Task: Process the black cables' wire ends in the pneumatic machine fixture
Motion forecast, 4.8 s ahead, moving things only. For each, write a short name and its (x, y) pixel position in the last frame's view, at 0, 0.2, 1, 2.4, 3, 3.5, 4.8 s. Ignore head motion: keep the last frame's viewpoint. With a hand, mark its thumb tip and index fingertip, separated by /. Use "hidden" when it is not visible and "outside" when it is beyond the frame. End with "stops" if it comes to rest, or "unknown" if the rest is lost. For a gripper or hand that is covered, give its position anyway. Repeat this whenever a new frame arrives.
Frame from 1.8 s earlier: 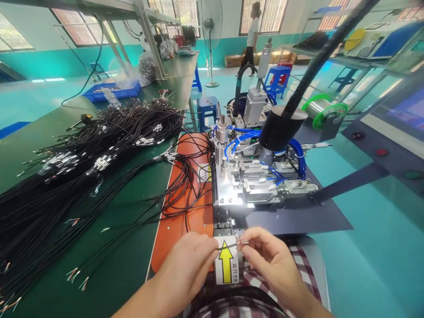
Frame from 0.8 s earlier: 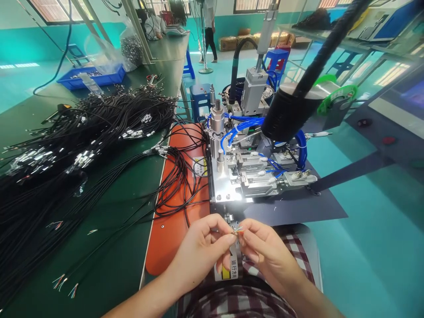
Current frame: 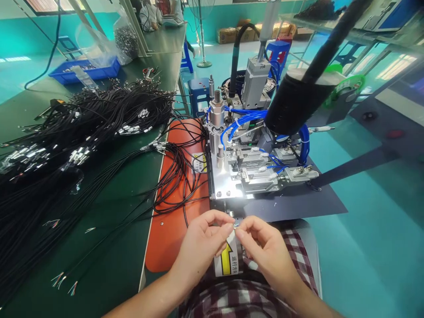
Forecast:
left hand: (238, 221)/(232, 228) (236, 221)/(231, 230) (238, 225)/(231, 234) (229, 221)/(226, 229) (226, 219)/(225, 226) (232, 220)/(225, 229) (226, 221)/(229, 223)
right hand: (237, 228)/(240, 237) (242, 220)/(243, 229) (236, 229)/(239, 235) (230, 223)/(234, 231) (229, 221)/(232, 230) (236, 218)/(235, 223) (236, 215)/(240, 226)

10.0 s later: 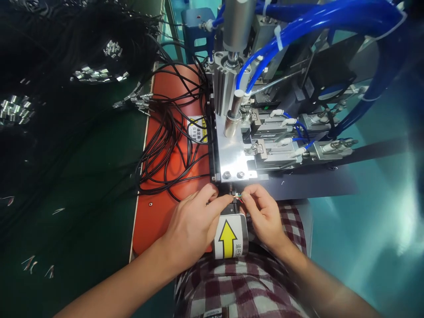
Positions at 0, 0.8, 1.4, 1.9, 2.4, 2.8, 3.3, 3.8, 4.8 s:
left hand: (219, 206)/(233, 198) (219, 206)/(234, 198) (219, 208)/(234, 200) (243, 225)/(240, 231) (239, 219)/(234, 226) (245, 223)/(236, 230) (244, 219)/(236, 226) (245, 221)/(236, 229) (245, 225)/(239, 232)
right hand: (243, 195)/(243, 201) (243, 193)/(244, 204) (247, 196)/(245, 203) (248, 220)/(250, 235) (236, 224)/(238, 237) (242, 220)/(245, 228) (245, 219)/(245, 232) (244, 217)/(245, 228) (243, 219)/(244, 225)

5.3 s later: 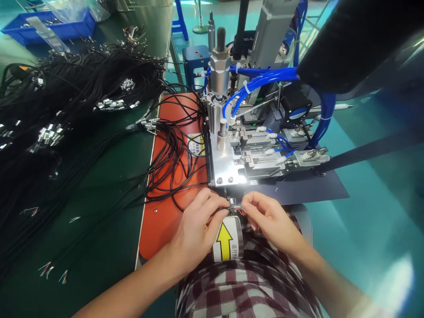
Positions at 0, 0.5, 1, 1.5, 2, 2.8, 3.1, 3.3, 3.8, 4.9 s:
left hand: (223, 210)/(231, 209) (219, 212)/(231, 204) (220, 212)/(231, 204) (219, 211)/(231, 203) (219, 211)/(231, 203) (220, 212)/(230, 204) (222, 212)/(231, 206) (221, 212)/(231, 206) (215, 212)/(229, 205) (217, 218)/(228, 205)

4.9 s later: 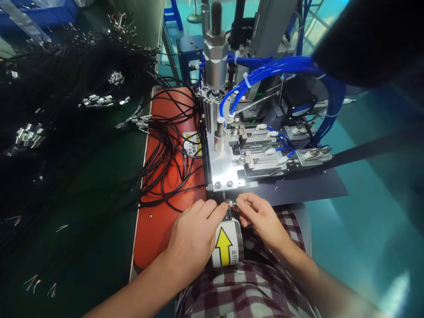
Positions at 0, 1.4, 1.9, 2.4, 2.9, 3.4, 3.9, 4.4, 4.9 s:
left hand: (215, 221)/(227, 207) (216, 217)/(228, 205) (217, 218)/(228, 206) (217, 219)/(229, 206) (219, 219)/(228, 205) (216, 220)/(228, 206) (214, 215)/(227, 205) (181, 232)/(192, 209) (186, 231)/(194, 206)
right hand: (237, 201)/(239, 209) (231, 198)/(233, 204) (229, 197)/(232, 204) (232, 197)/(233, 202) (235, 200)/(237, 205) (237, 194)/(241, 206) (234, 195)/(235, 207) (233, 195)/(231, 204) (248, 195)/(239, 202)

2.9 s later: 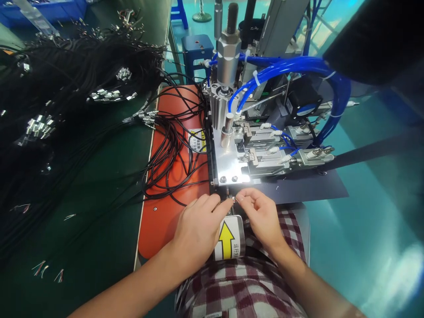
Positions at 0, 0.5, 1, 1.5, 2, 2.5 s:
left hand: (221, 214)/(230, 202) (218, 215)/(230, 202) (217, 210)/(229, 202) (184, 226)/(195, 204) (188, 225)/(196, 202) (190, 224)/(198, 201)
right hand: (237, 196)/(239, 202) (240, 190)/(243, 202) (236, 192)/(237, 203) (235, 191)/(233, 201) (250, 192)/(241, 199) (255, 204)/(248, 211)

